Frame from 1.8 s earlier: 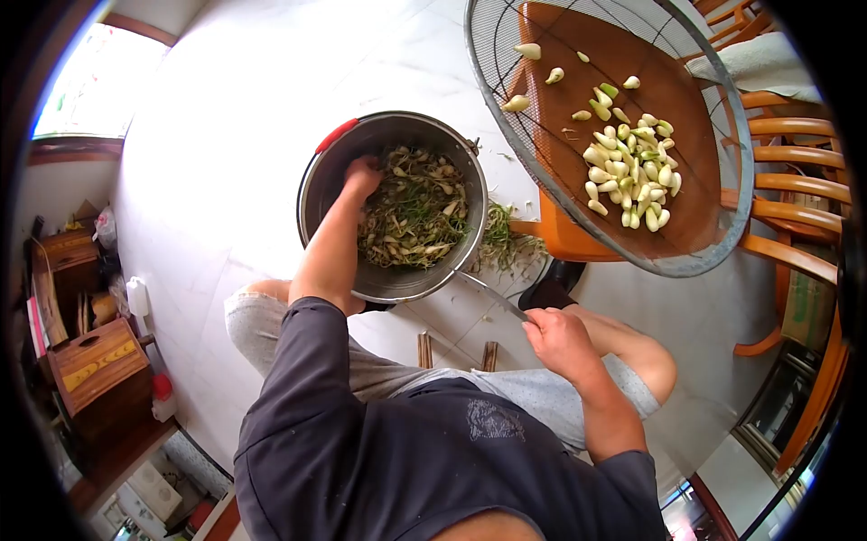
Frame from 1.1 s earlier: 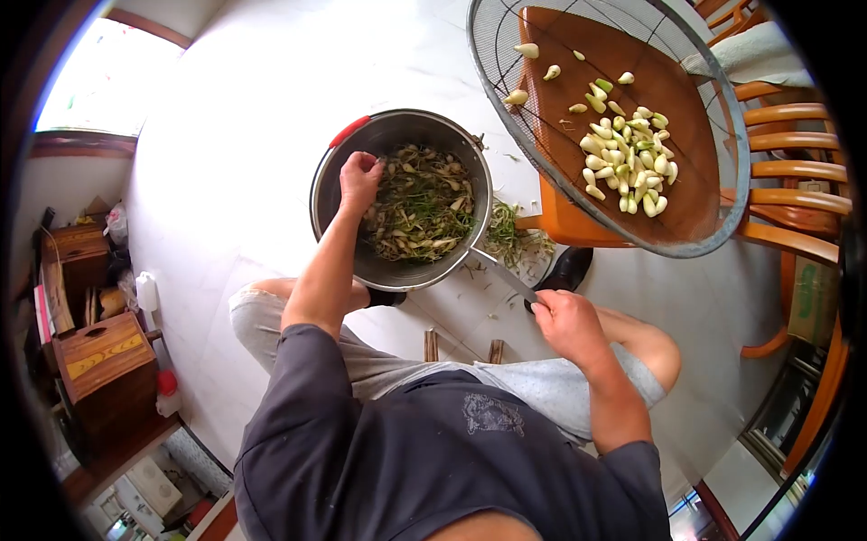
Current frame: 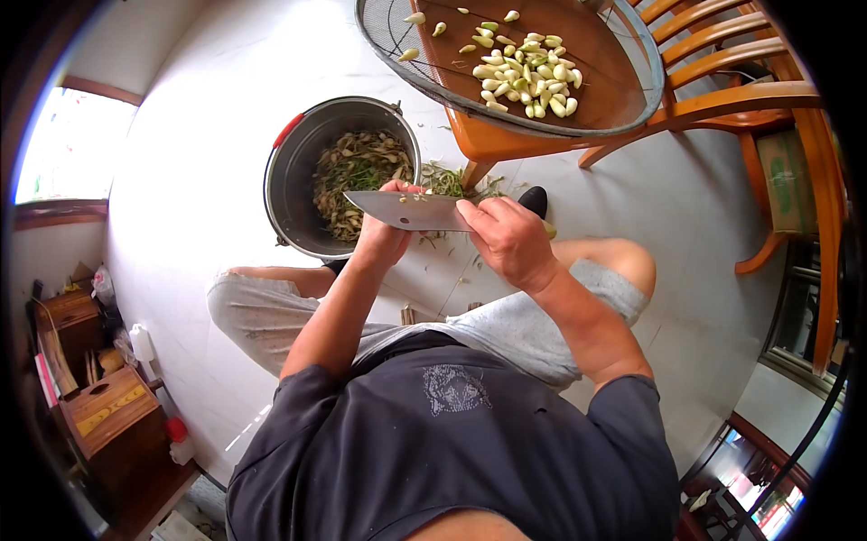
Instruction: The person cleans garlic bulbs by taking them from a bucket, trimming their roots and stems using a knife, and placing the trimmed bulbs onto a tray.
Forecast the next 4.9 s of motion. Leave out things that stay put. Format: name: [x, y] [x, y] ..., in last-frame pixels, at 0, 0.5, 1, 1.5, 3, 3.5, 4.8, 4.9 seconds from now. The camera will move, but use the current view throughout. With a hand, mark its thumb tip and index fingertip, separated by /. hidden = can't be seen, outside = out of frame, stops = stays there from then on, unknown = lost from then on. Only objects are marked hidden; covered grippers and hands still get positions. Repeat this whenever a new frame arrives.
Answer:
steel kitchen knife: [423, 212] [419, 215] [466, 187] [453, 173] [468, 209] [450, 212] [416, 214] [418, 216]
small white garlic bulb: [405, 192] [414, 196] [424, 200] [414, 194] hidden hidden hidden hidden
left hand: [412, 192]/[409, 190] [407, 194]/[410, 198] [417, 201]/[419, 197] [410, 191]/[409, 182] [469, 87]/[466, 70] [343, 153]/[341, 157] [420, 211]/[424, 204] [421, 211]/[425, 205]
right hand: [471, 224]/[466, 206] [468, 228]/[463, 208] [500, 215]/[501, 215] [490, 210]/[492, 207] [497, 230]/[506, 234] [481, 228]/[487, 230] [467, 230]/[460, 211] [467, 230]/[462, 213]

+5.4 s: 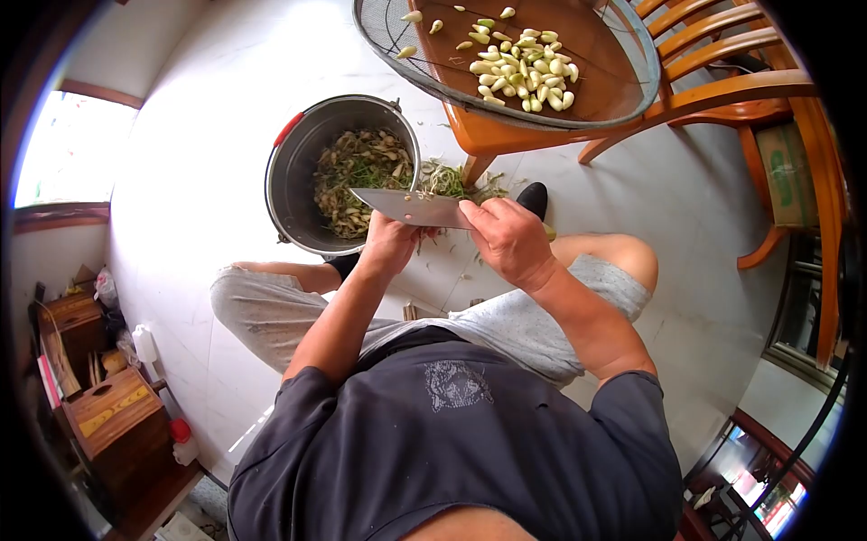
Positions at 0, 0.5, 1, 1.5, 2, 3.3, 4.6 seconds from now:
steel kitchen knife: [423, 210] [471, 181] [452, 173] [440, 193] [466, 202] [444, 218] [435, 197]
small white garlic bulb: hidden [427, 197] [411, 190] [424, 195] [417, 154] hidden hidden
left hand: [425, 215]/[429, 205] [425, 199]/[432, 191] [409, 189]/[403, 183] [423, 195]/[418, 189] [419, 154]/[415, 150] [328, 153]/[324, 153] [428, 194]/[432, 185]
right hand: [474, 223]/[467, 206] [507, 212]/[510, 214] [488, 210]/[484, 203] [477, 217]/[474, 209] [498, 225]/[504, 228] [473, 231]/[481, 232] [485, 218]/[479, 200]

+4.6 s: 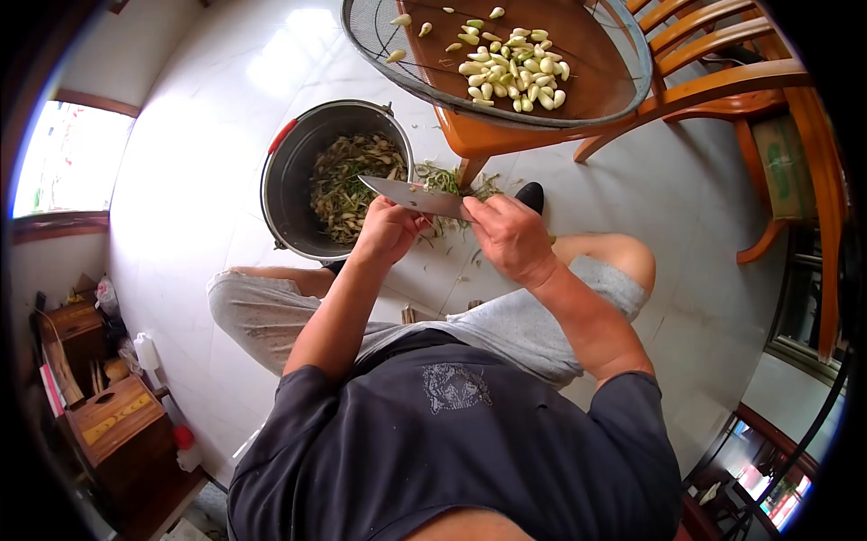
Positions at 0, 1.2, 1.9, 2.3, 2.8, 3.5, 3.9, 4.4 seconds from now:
steel kitchen knife: [427, 200] [422, 208] [460, 183] [455, 174] [434, 189] [476, 189] [466, 200] [470, 204]
small white garlic bulb: hidden hidden [422, 199] [416, 195] [424, 196] [418, 197] [470, 122] [501, 118]
left hand: [420, 198]/[424, 188] [411, 198]/[420, 190] [418, 196]/[425, 189] [410, 192]/[409, 183] [420, 195]/[419, 194] [414, 199]/[409, 190] [459, 118]/[455, 118] [465, 142]/[466, 137]
right hand: [477, 220]/[470, 202] [471, 222]/[465, 204] [493, 211]/[498, 215] [491, 209]/[489, 206] [477, 217]/[474, 206] [509, 218]/[518, 225] [494, 219]/[504, 223] [492, 221]/[503, 225]

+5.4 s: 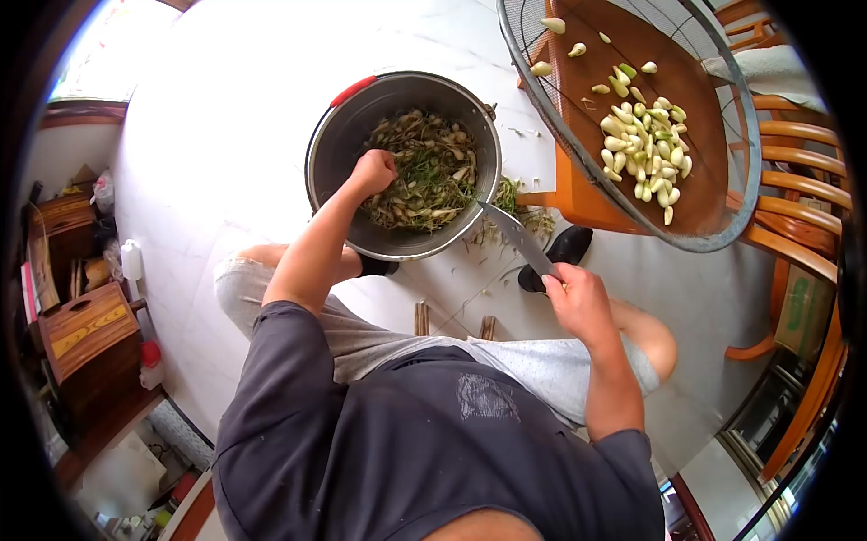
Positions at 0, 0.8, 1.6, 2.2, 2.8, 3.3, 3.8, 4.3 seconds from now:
steel kitchen knife: [520, 241] [519, 243] [540, 244] [532, 271] [528, 271] [526, 271] [556, 249] [523, 270]
small white garlic bulb: hidden hidden [508, 230] hidden hidden hidden [523, 255] hidden
left hand: [392, 172]/[393, 172] [384, 151]/[376, 146] [503, 242]/[516, 232] [527, 255]/[530, 267] [516, 257]/[524, 263] [522, 259]/[528, 268] [528, 264]/[536, 252] [521, 260]/[532, 258]
right hand: [549, 278]/[556, 283] [548, 278]/[556, 284] [562, 290]/[562, 275] [569, 303]/[574, 286] unknown

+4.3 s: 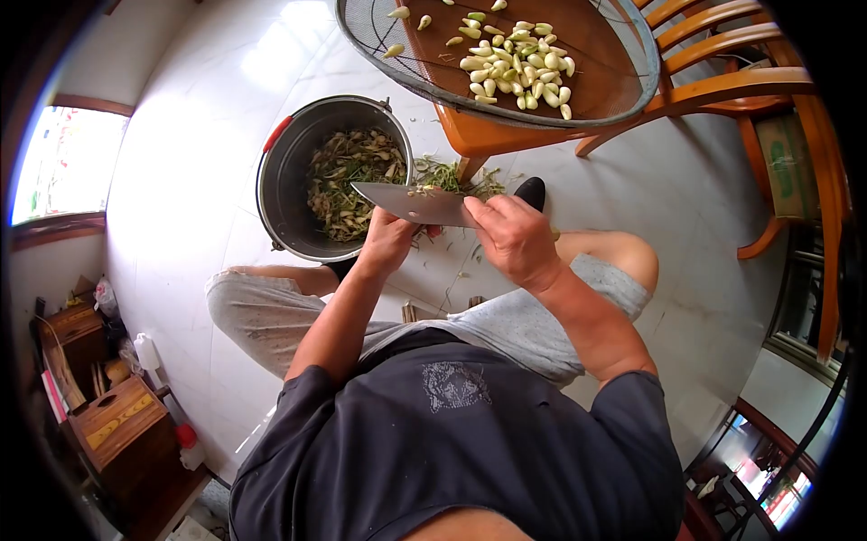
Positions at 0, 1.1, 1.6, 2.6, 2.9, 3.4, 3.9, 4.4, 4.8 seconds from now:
steel kitchen knife: [424, 206] [455, 168] [439, 184] [462, 189] [460, 195] [464, 199] [476, 181] [443, 182] [442, 182]
small white garlic bulb: hidden [413, 188] [428, 196] [414, 188] [443, 116] hidden hidden hidden hidden
left hand: [428, 202]/[440, 198] [417, 191]/[405, 185] [428, 196]/[414, 196] [399, 181]/[398, 177] [423, 98]/[422, 93] [475, 20]/[470, 20] [441, 246]/[427, 245] [334, 171]/[335, 167] [331, 176]/[328, 172]
right hand: [481, 221]/[472, 202] [491, 202]/[489, 192] [479, 218]/[474, 208] [493, 219]/[500, 222] [495, 223]/[501, 225] [496, 225]/[502, 227] [502, 210]/[512, 213] [472, 205]/[483, 210] [473, 205]/[483, 209]

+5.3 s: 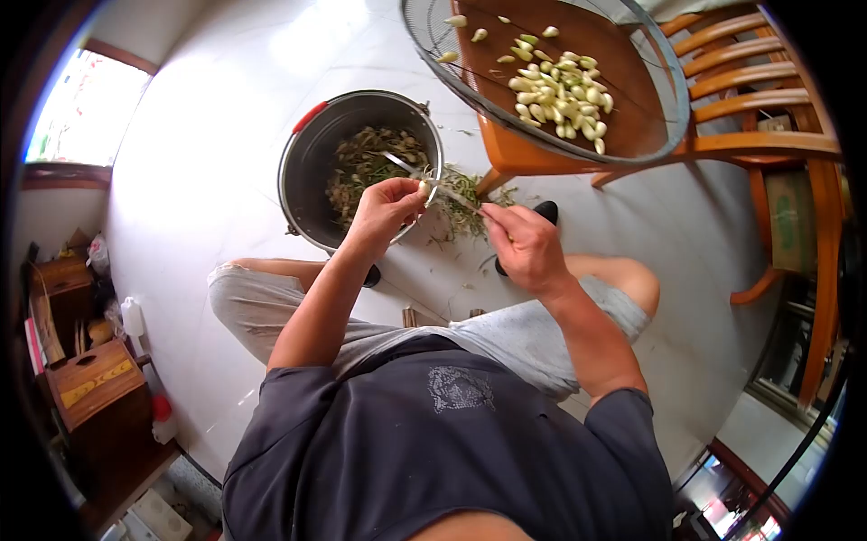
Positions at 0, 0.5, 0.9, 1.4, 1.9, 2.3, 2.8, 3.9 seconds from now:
steel kitchen knife: [444, 189] [456, 219] [458, 216] [491, 189] [477, 197] [467, 199] [498, 203] [459, 212]
small white garlic bulb: [424, 187] [431, 190] [438, 192] [445, 196] [444, 195] [449, 202] [442, 186] hidden
left hand: [425, 191]/[427, 191] [452, 216]/[461, 219] [455, 219]/[458, 218] [449, 203]/[447, 192] [445, 198]/[433, 196] [453, 203]/[440, 203] [430, 180]/[438, 189] [452, 194]/[460, 197]
right hand: [492, 226]/[488, 209] [505, 239]/[502, 222] [508, 239]/[505, 226] [522, 226]/[521, 225] [508, 231]/[506, 225] [503, 233]/[501, 221] [521, 236]/[527, 240] [506, 233]/[505, 213]

